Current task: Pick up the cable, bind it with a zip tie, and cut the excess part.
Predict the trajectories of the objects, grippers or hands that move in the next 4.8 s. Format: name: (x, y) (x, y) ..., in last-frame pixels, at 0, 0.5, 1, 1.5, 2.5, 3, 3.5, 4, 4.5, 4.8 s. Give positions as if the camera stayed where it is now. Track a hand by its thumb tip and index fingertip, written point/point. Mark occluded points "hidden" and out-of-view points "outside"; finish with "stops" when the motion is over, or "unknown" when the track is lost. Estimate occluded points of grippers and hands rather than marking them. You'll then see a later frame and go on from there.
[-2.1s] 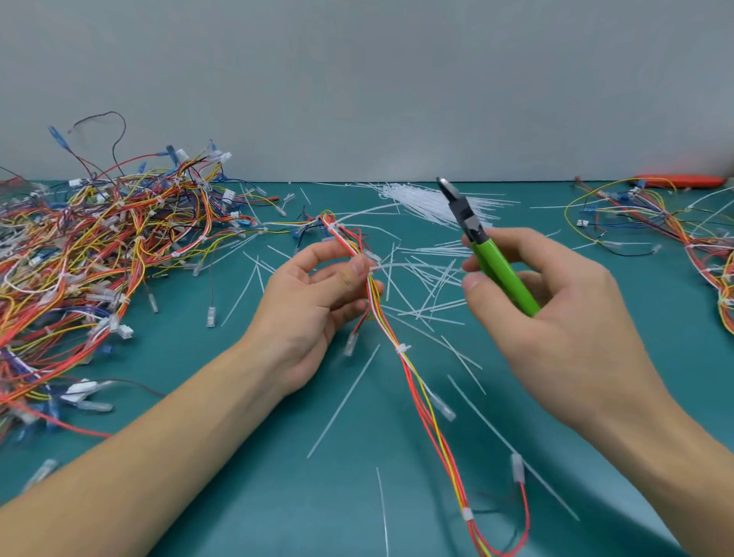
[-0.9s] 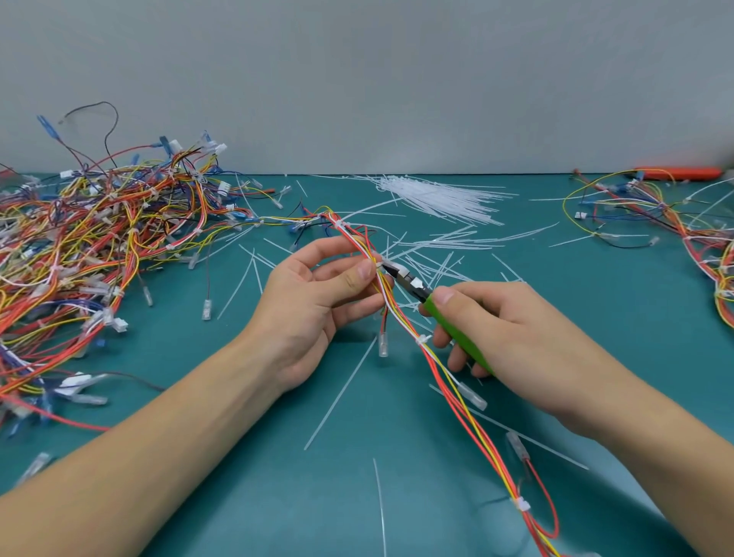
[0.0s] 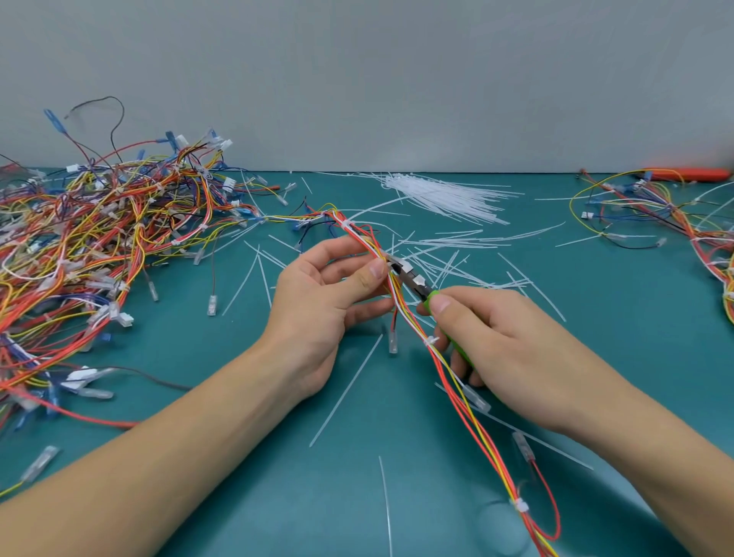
multicolored wire harness: (399, 299) (403, 300) (400, 313) (383, 322) (388, 315) (397, 319) (403, 333) (406, 335) (384, 345) (386, 355)
green-handled cutters: (434, 303) (429, 298) (475, 261) (449, 297) (456, 285) (439, 326) (442, 328) (448, 325) (482, 291) (456, 314)
left hand: (384, 266)/(376, 246) (389, 269)/(376, 250) (400, 267)/(393, 260) (366, 255)/(371, 253) (374, 266)/(388, 256) (376, 265)/(386, 257) (386, 271)/(394, 257) (389, 274)/(399, 258) (381, 260)/(382, 274) (394, 271)/(391, 278)
right hand: (431, 298)/(444, 340) (435, 299)/(448, 345) (456, 261)/(443, 274) (459, 278)/(418, 275) (453, 265)/(431, 285) (429, 285)/(396, 320) (436, 273)/(407, 322) (423, 289)/(405, 306) (472, 251)/(444, 270) (448, 269)/(407, 305)

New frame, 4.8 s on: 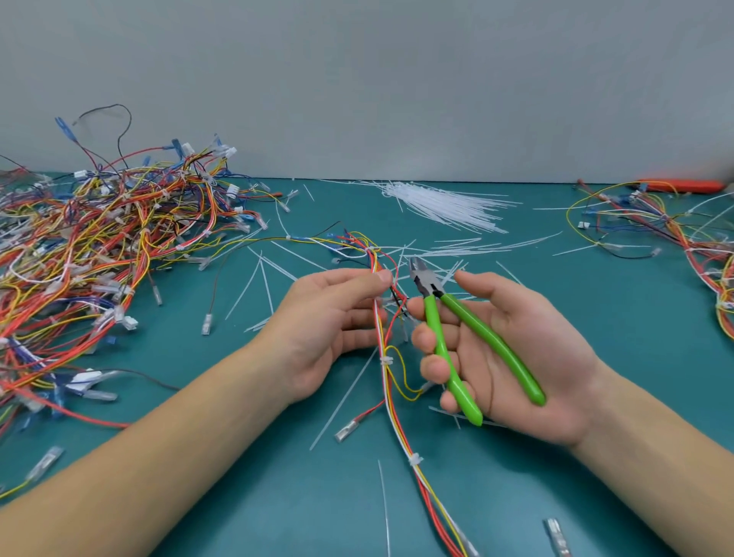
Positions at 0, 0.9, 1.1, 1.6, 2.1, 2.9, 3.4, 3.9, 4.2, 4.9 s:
multicolored wire harness: (385, 361) (384, 366) (384, 367) (387, 371) (388, 372) (389, 373) (397, 380) (401, 378) (420, 381) (398, 407)
green-handled cutters: (454, 322) (446, 337) (449, 336) (457, 330) (451, 334) (461, 333) (498, 298) (465, 301) (469, 295) (440, 311)
left hand: (394, 278)/(391, 286) (381, 283)/(386, 274) (382, 282)/(389, 273) (386, 284)/(397, 275) (388, 285)/(399, 277) (392, 286)/(401, 280) (401, 285)/(406, 295) (376, 264)/(379, 260) (406, 284)/(401, 267) (387, 269)/(387, 274)
right hand: (446, 277)/(407, 312) (438, 286)/(392, 328) (440, 288)/(395, 330) (439, 300)/(411, 316) (434, 305)/(406, 322) (434, 305)/(425, 319) (490, 253)/(465, 270) (458, 274)/(417, 279) (455, 274)/(426, 270) (424, 303)/(380, 298)

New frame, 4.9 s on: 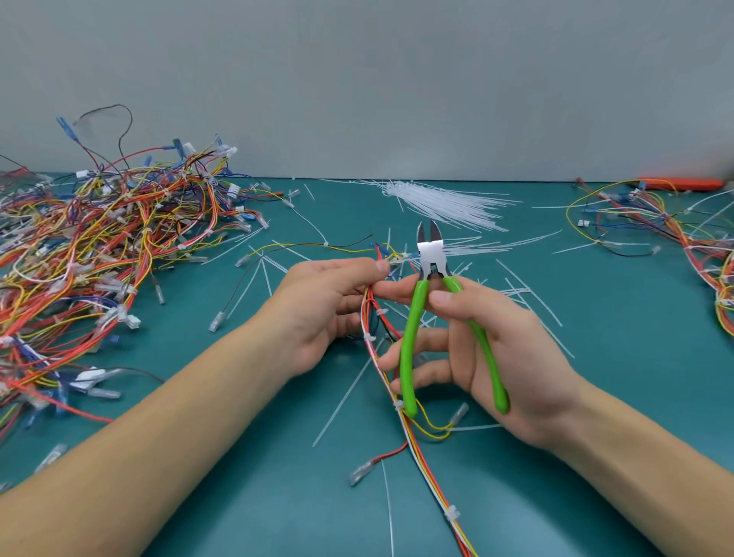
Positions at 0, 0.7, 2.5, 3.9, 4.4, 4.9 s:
multicolored wire harness: (399, 404) (382, 414) (395, 432) (419, 461) (436, 457) (542, 428)
green-handled cutters: (442, 308) (445, 342) (493, 302) (497, 275) (491, 275) (500, 280)
left hand: (388, 268)/(388, 272) (377, 278)/(376, 259) (403, 283)/(381, 251) (399, 295)/(437, 290) (420, 304)/(428, 282) (354, 292)/(386, 281)
right hand: (425, 300)/(382, 295) (416, 319)/(387, 349) (485, 246)/(465, 273) (458, 284)/(456, 255) (441, 298)/(450, 260) (450, 322)/(456, 268)

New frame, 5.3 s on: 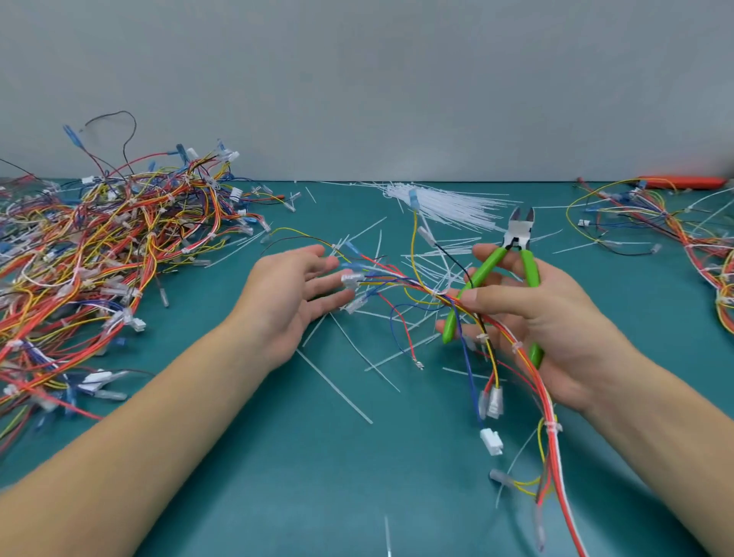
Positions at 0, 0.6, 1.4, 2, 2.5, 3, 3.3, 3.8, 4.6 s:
multicolored wire harness: (550, 423) (566, 432) (552, 386) (554, 426) (555, 423) (552, 424) (552, 424) (551, 426) (551, 416)
green-handled cutters: (508, 270) (500, 257) (551, 258) (456, 294) (454, 298) (454, 298) (454, 296) (455, 299) (537, 245)
left hand: (324, 265)/(330, 256) (341, 263)/(347, 254) (322, 240)/(297, 233) (357, 234)/(353, 218) (384, 244)/(386, 233) (395, 255)/(396, 244) (396, 255)/(397, 243) (398, 259)/(394, 252) (353, 252)/(347, 246)
right hand: (461, 310)/(464, 255) (459, 320)/(452, 262) (496, 282)/(516, 246) (432, 294)/(434, 308) (430, 300)/(446, 328) (431, 298)/(448, 326) (431, 296)/(449, 325) (432, 298)/(455, 327) (520, 223)/(508, 255)

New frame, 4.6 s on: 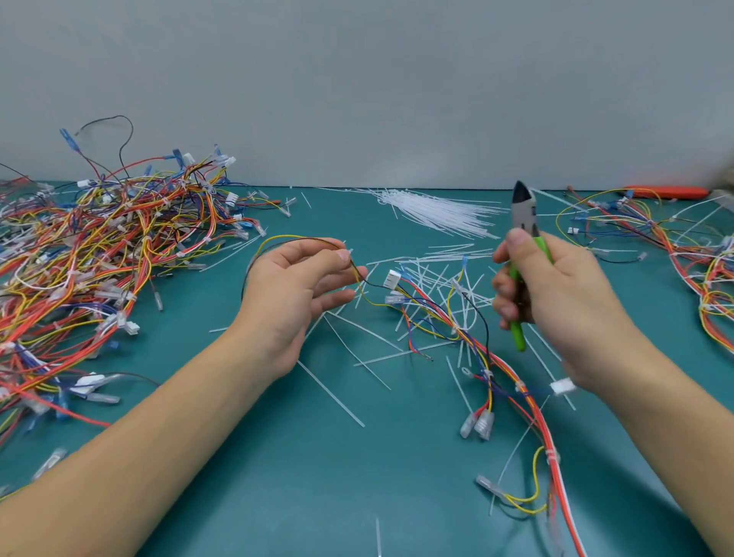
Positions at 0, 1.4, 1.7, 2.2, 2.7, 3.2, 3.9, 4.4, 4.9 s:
multicolored wire harness: (539, 419) (541, 430) (543, 436) (540, 433) (546, 442) (573, 394) (578, 372) (580, 357) (584, 357)
green-handled cutters: (525, 253) (562, 309) (564, 308) (573, 307) stops
left hand: (348, 257)/(341, 251) (322, 260)/(320, 254) (325, 266)/(326, 261) (324, 264)/(323, 258) (327, 260)/(325, 252) (310, 234)/(306, 224) (313, 214)/(332, 202) (297, 214)/(300, 203) (323, 241)/(323, 230)
right hand: (510, 231)/(499, 262) (513, 306)/(546, 304) (512, 302)/(545, 293) (434, 319)/(463, 323) (440, 350)/(485, 356) (496, 249)/(493, 266) (532, 228)/(519, 248) (560, 230)/(554, 245) (564, 218)/(548, 243)

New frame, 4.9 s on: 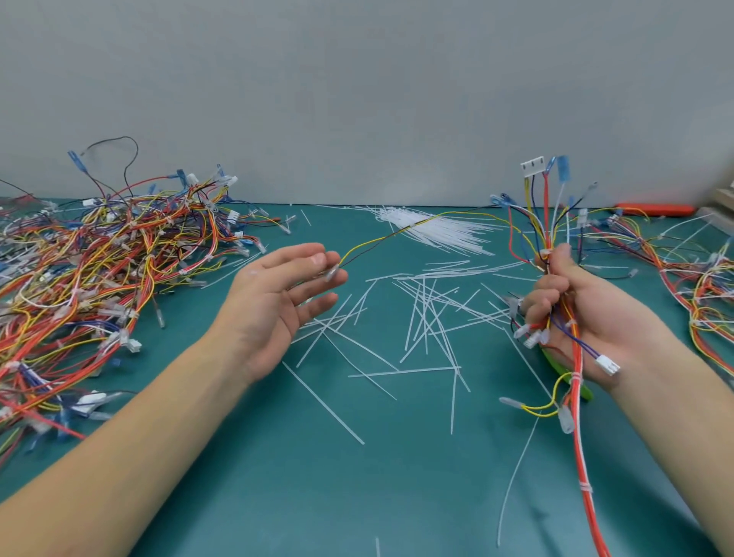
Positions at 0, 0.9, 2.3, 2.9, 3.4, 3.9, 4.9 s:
multicolored wire harness: (577, 373) (478, 427) (452, 393) (442, 392) (407, 347) (448, 371) (435, 401)
left hand: (323, 260)/(323, 250) (402, 297)/(398, 310) (398, 306)/(396, 286) (427, 324)/(425, 335) (383, 286)/(396, 292) (421, 315)/(422, 330) (425, 364)/(423, 345)
right hand: (555, 238)/(541, 262) (441, 316)/(423, 277) (432, 309)/(427, 324) (426, 313)/(424, 312) (411, 373)/(395, 335) (459, 414)/(425, 401) unknown

